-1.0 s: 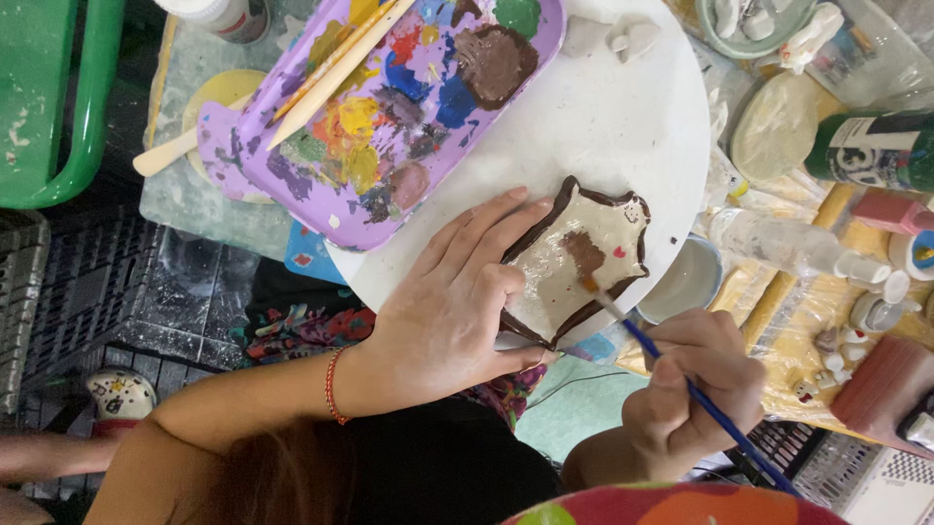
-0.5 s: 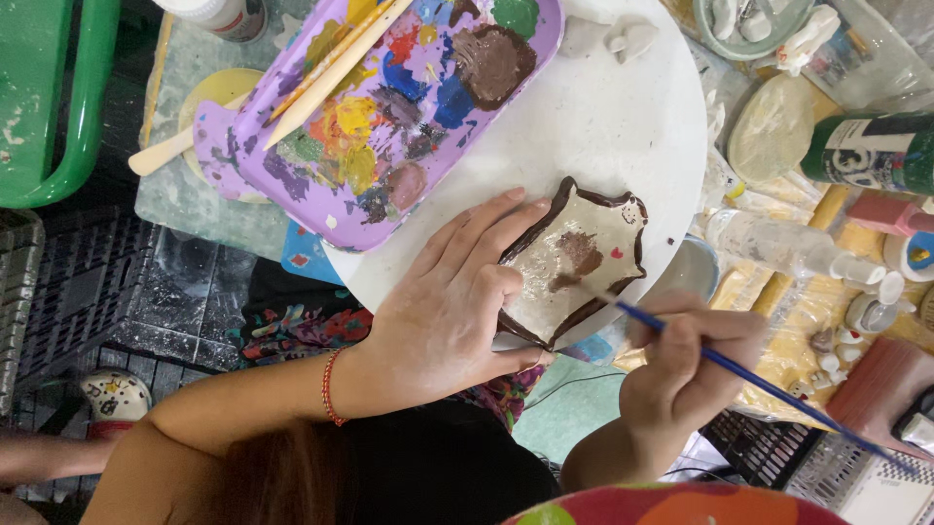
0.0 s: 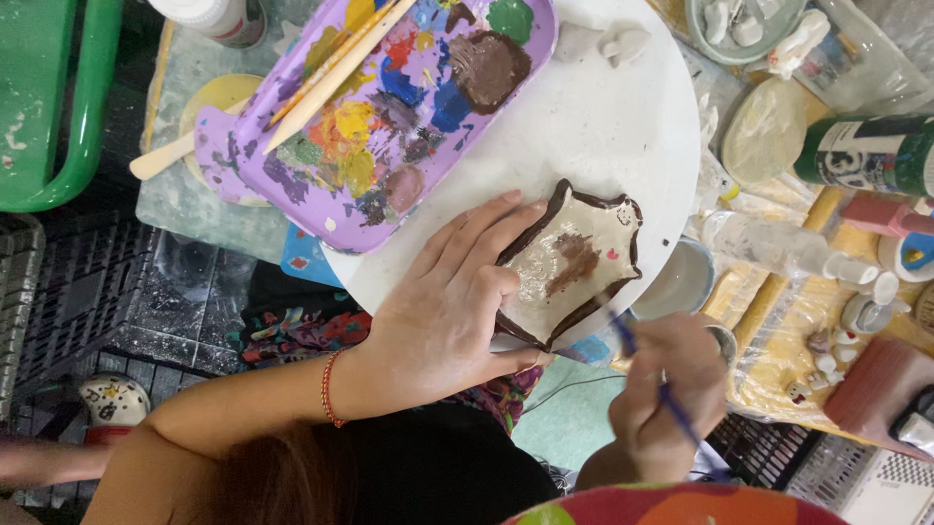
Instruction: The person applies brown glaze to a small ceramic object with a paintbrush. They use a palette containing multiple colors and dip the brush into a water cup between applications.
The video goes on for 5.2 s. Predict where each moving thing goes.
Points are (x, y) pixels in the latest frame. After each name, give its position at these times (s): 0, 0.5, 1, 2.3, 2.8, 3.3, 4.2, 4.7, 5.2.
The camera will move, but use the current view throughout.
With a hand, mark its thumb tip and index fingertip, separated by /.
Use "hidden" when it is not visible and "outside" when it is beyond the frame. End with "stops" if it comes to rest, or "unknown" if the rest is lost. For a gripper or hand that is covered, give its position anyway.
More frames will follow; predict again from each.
blue paintbrush: (661, 388) (656, 381) (690, 392) (651, 182) (647, 175) (619, 372) (565, 366) (560, 364) (605, 371)
small brown-rimmed ceramic dish: (566, 265) (567, 265) (558, 264) (538, 267) (532, 266) (540, 266) (539, 267) (531, 267) (530, 265)
left hand: (542, 363)/(514, 282) (541, 362)/(514, 281) (518, 366)/(502, 289) (508, 345)/(482, 294) (507, 344)/(475, 291) (518, 344)/(459, 289) (526, 347)/(461, 291) (525, 346)/(455, 291) (517, 345)/(456, 288)
right hand: (653, 352)/(665, 340) (638, 350)/(628, 344) (671, 361)/(681, 352) (583, 127)/(600, 130) (578, 119)/(587, 136) (642, 426)/(639, 378) (565, 378)/(579, 356) (565, 377)/(565, 349) (648, 372)/(630, 372)

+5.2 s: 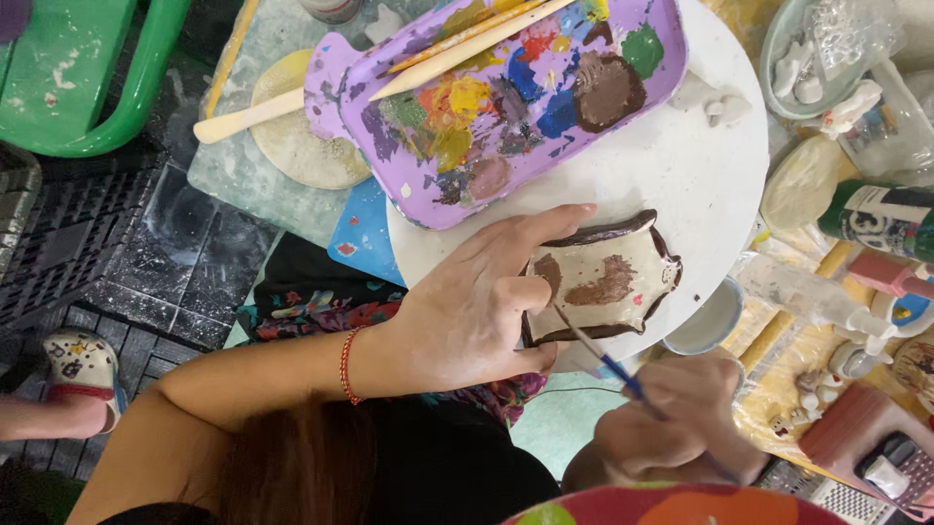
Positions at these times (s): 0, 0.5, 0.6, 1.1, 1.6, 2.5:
blue paintbrush: (639, 391) (713, 357) (721, 371) (727, 385) (725, 376) (740, 380)
right hand: (684, 398)/(662, 394) (690, 333)/(681, 322) (695, 345)/(686, 328) (697, 358)/(686, 341) (700, 359)/(693, 333) (720, 351)/(709, 334)

